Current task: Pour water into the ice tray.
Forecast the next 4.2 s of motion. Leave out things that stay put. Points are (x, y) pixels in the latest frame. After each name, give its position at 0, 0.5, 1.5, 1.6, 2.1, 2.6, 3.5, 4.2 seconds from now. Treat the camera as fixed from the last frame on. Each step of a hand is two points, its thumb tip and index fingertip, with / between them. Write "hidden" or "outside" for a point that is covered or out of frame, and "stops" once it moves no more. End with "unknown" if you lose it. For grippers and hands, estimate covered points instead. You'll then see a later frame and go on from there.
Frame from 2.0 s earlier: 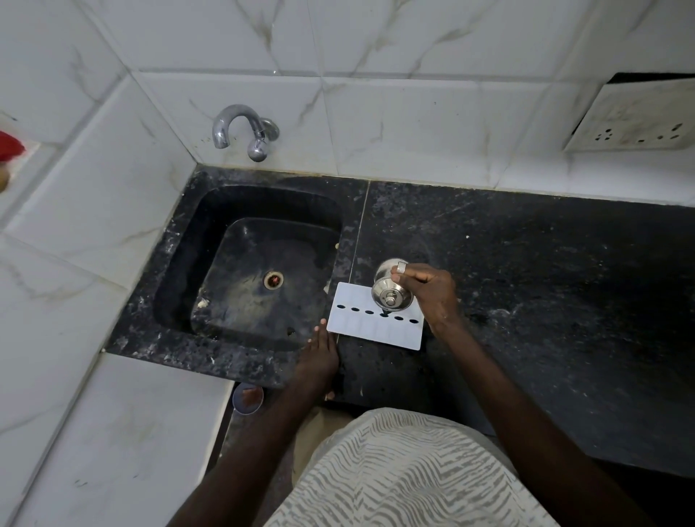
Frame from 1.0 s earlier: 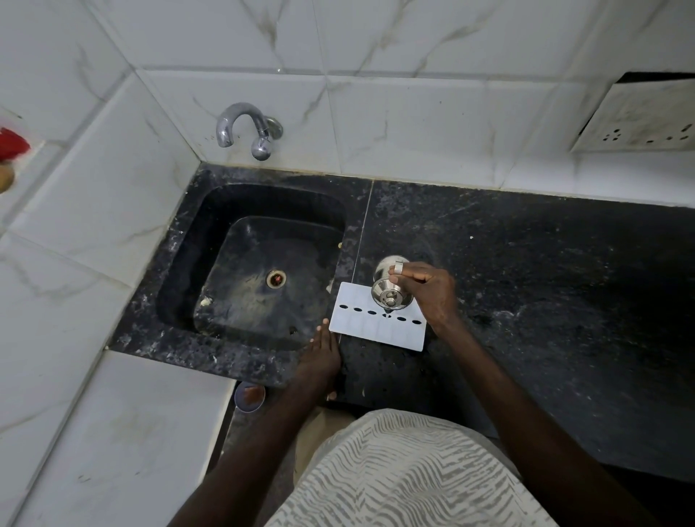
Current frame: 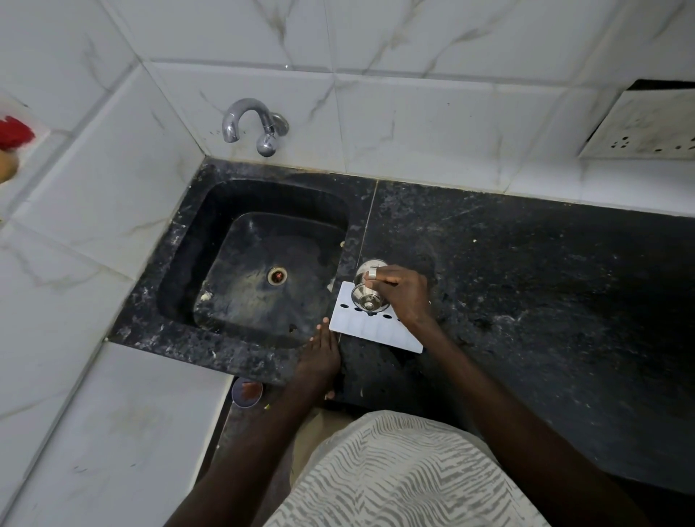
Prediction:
small steel pot with lid: (371, 288) (369, 288) (356, 281) (356, 280) (358, 278) (358, 278) (341, 276) (338, 276)
right hand: (372, 286)/(374, 277) (370, 287)/(370, 278) (358, 277)/(358, 270) (358, 277)/(359, 269) (360, 275)/(361, 266) (360, 276)/(360, 267) (342, 270)/(345, 263) (340, 274)/(341, 266)

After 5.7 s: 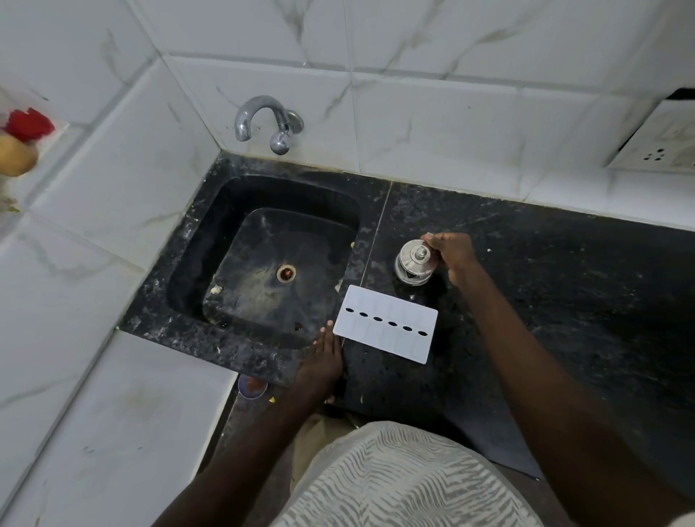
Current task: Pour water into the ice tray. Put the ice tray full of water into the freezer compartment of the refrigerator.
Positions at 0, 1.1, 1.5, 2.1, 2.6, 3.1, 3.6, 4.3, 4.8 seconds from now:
white plastic ice tray: (386, 324) (386, 324) (385, 324) (386, 325) (380, 320) (368, 293) (351, 292) (316, 310) (241, 351)
left hand: (333, 366)/(331, 326) (331, 370)/(334, 323) (336, 386)/(336, 327) (343, 324)/(344, 315) (334, 313)/(335, 315) (306, 280)/(312, 295) (275, 280)/(284, 278) (231, 308)/(238, 303) (141, 372)/(148, 363)
right hand: (426, 241)/(422, 245) (437, 315)/(442, 306) (430, 337)/(439, 318) (428, 338)/(434, 316) (428, 328)/(435, 306) (428, 279)/(429, 266) (419, 266)/(421, 250) (379, 269)/(378, 255) (294, 304)/(289, 287)

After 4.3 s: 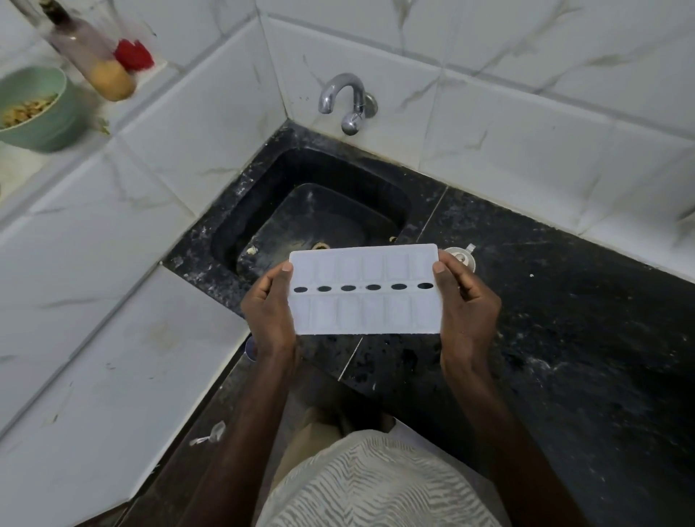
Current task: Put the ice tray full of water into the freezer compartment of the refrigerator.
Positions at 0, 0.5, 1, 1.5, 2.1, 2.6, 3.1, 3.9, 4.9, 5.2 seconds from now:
white plastic ice tray: (365, 289) (284, 311) (197, 355) (113, 407) (27, 499) outside outside outside hidden hidden
left hand: (288, 267)/(297, 264) (197, 305)/(204, 298) (92, 368)/(97, 359) outside outside outside outside outside unknown
right hand: (440, 264)/(445, 250) (352, 277)/(350, 261) (255, 314)/(258, 297) (155, 356)/(145, 344) (53, 437)/(51, 422) outside outside outside unknown

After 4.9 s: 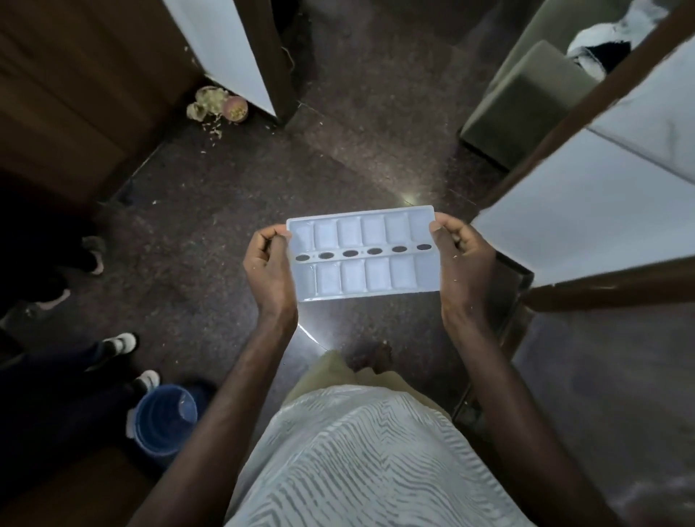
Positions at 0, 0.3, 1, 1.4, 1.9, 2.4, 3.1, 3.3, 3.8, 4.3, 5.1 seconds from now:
white plastic ice tray: (363, 253) (360, 222) (278, 76) outside outside outside outside outside outside outside outside
left hand: (284, 240)/(292, 234) (280, 221)/(288, 213) (206, 94)/(212, 84) (187, 17)/(193, 10) outside outside outside outside outside outside outside
right hand: (436, 226)/(432, 219) (426, 182)/(424, 173) (324, 26)/(319, 22) outside outside outside outside outside outside outside outside

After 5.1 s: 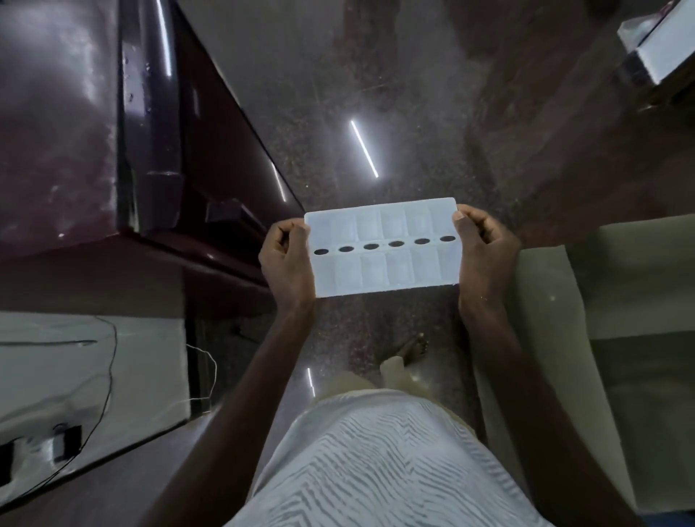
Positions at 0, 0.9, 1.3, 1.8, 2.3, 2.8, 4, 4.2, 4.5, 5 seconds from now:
white plastic ice tray: (383, 247) (498, 57) outside outside outside outside outside outside (484, 41) (444, 54)
left hand: (302, 230)/(310, 230) (432, 36)/(440, 32) outside outside outside outside/(509, 16) (532, 23)/(535, 16) (518, 57)/(519, 57) (492, 99)/(489, 104) (455, 113)/(447, 119)
right hand: (459, 215)/(454, 212) (564, 34)/(560, 33) outside outside outside outside outside outside outside outside

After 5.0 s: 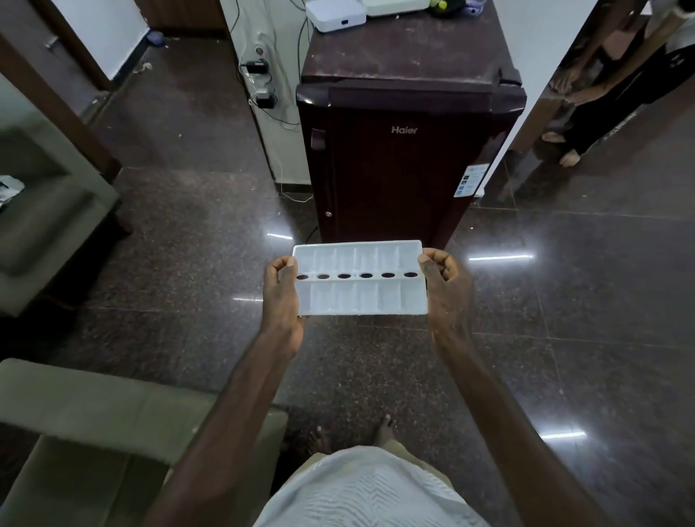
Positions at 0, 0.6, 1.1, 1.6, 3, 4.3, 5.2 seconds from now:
white plastic ice tray: (359, 277) (327, 231) (265, 199) (251, 184) (264, 229) (338, 270) (368, 267)
maroon refrigerator door: (399, 176) (399, 176) (399, 176) (406, 176) (413, 195) (478, 263) (530, 267)
left hand: (294, 261)/(297, 261) (261, 221)/(269, 216) (200, 183)/(210, 178) (192, 169)/(203, 163) (199, 213)/(209, 207) (274, 255)/(281, 248) (309, 247)/(317, 244)
right hand: (423, 255)/(421, 254) (396, 196)/(390, 200) (325, 119)/(340, 102) (302, 109)/(321, 82) (347, 125)/(353, 156) (470, 195)/(479, 217) (509, 212)/(519, 196)

